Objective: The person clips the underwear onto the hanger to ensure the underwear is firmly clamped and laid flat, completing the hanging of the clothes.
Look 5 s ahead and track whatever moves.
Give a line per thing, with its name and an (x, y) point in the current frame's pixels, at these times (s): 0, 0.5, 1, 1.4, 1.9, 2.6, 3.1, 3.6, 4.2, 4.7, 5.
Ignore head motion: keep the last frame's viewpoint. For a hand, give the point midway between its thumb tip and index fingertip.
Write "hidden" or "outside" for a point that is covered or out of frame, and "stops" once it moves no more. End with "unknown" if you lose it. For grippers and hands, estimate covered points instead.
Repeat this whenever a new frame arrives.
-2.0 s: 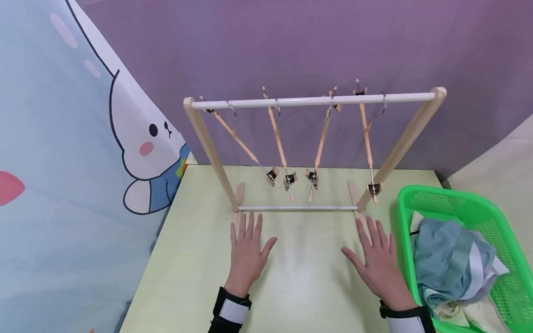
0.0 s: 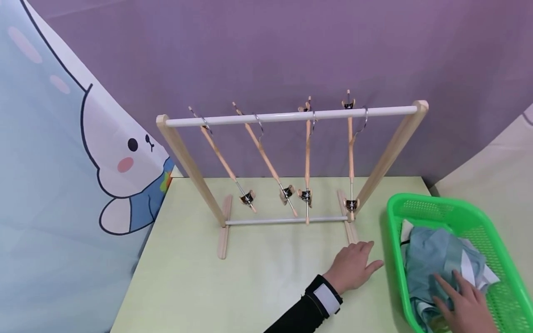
teal boxer underwear: (440, 263) (440, 263) (439, 266) (439, 269) (440, 275) (443, 276) (436, 263) (396, 285) (380, 262) (351, 247) (339, 246)
left hand: (377, 252) (399, 274) (411, 285) (412, 291) (409, 290) (403, 290) (387, 271) (362, 236) (316, 218) (283, 206) (273, 208)
right hand: (431, 279) (446, 289) (451, 293) (451, 291) (463, 281) (459, 227) (445, 216) (396, 236) (407, 230) (409, 225) (403, 219)

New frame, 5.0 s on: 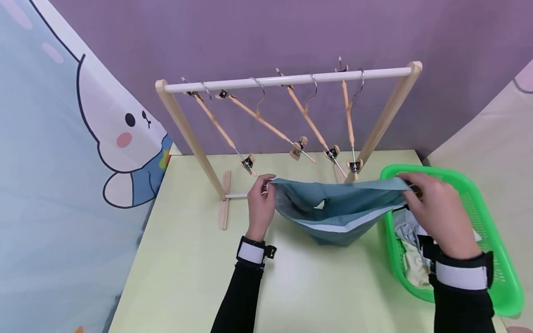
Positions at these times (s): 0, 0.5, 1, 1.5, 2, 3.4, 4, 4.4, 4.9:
teal boxer underwear: (337, 209) (323, 218) (306, 226) (305, 229) (309, 226) (299, 221) (300, 235) (297, 264) (294, 253)
left hand: (273, 180) (272, 184) (291, 187) (292, 197) (289, 217) (235, 209) (226, 231) (242, 219) (246, 216)
right hand: (398, 183) (367, 203) (300, 207) (298, 204) (305, 193) (364, 195) (367, 227) (341, 217) (330, 206)

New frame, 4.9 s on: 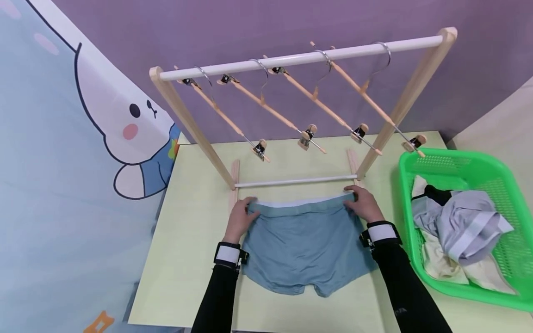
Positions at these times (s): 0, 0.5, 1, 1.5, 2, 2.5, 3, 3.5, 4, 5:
wooden clip hanger: (362, 93) (362, 93) (362, 93) (362, 96) (366, 101) (380, 102) (395, 87) (388, 153) (355, 173) (290, 192)
left hand: (255, 207) (247, 201) (213, 165) (221, 162) stops
right hand: (343, 196) (347, 195) (362, 166) (395, 136) (428, 126) (447, 140) (459, 135) (433, 191) (393, 198) (322, 187)

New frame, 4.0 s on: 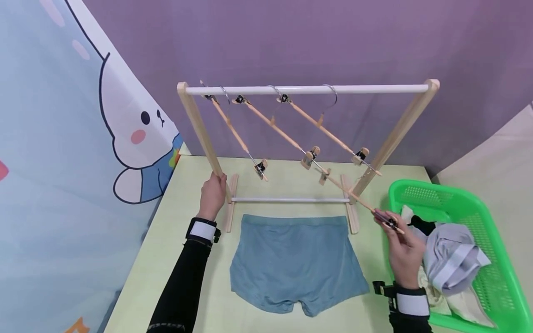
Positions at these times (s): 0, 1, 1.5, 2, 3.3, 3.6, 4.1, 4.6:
wooden clip hanger: (350, 193) (285, 208) stops
left hand: (222, 176) (223, 176) (223, 175) (231, 196) (324, 211) (321, 210) (329, 207) (327, 202)
right hand: (383, 219) (317, 205) (320, 209) (320, 210) (322, 216) (338, 219) (339, 220) (339, 228)

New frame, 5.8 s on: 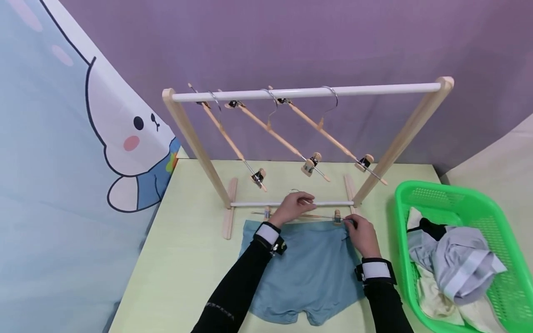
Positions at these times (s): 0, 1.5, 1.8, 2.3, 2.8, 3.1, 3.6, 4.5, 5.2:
teal boxer underwear: (303, 270) (298, 277) (297, 278) (297, 278) (296, 279) (296, 281) (297, 280) (300, 278) (302, 277)
wooden clip hanger: (301, 216) (300, 216) (298, 216) (295, 219) (296, 220) (298, 220) (300, 221) (292, 223) (294, 223)
left hand: (313, 203) (255, 226) (257, 228) (259, 232) (261, 236) (259, 230) (258, 227) stops
right hand: (343, 221) (266, 215) (263, 216) (259, 220) (256, 222) (256, 216) (258, 211) (269, 206) (328, 218)

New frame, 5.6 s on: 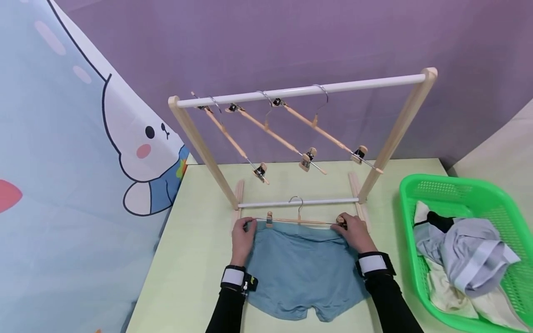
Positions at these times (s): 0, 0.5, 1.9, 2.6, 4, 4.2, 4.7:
teal boxer underwear: (306, 270) (304, 270) (352, 200) (376, 173) (361, 166) (368, 164) (374, 169)
wooden clip hanger: (300, 221) (302, 220) (367, 172) (391, 134) (373, 118) stops
left hand: (252, 219) (223, 185) (224, 180) (225, 180) (224, 182) (222, 197) (243, 227)
right hand: (334, 225) (338, 221) (409, 193) (446, 171) (405, 177) (407, 195) (396, 227)

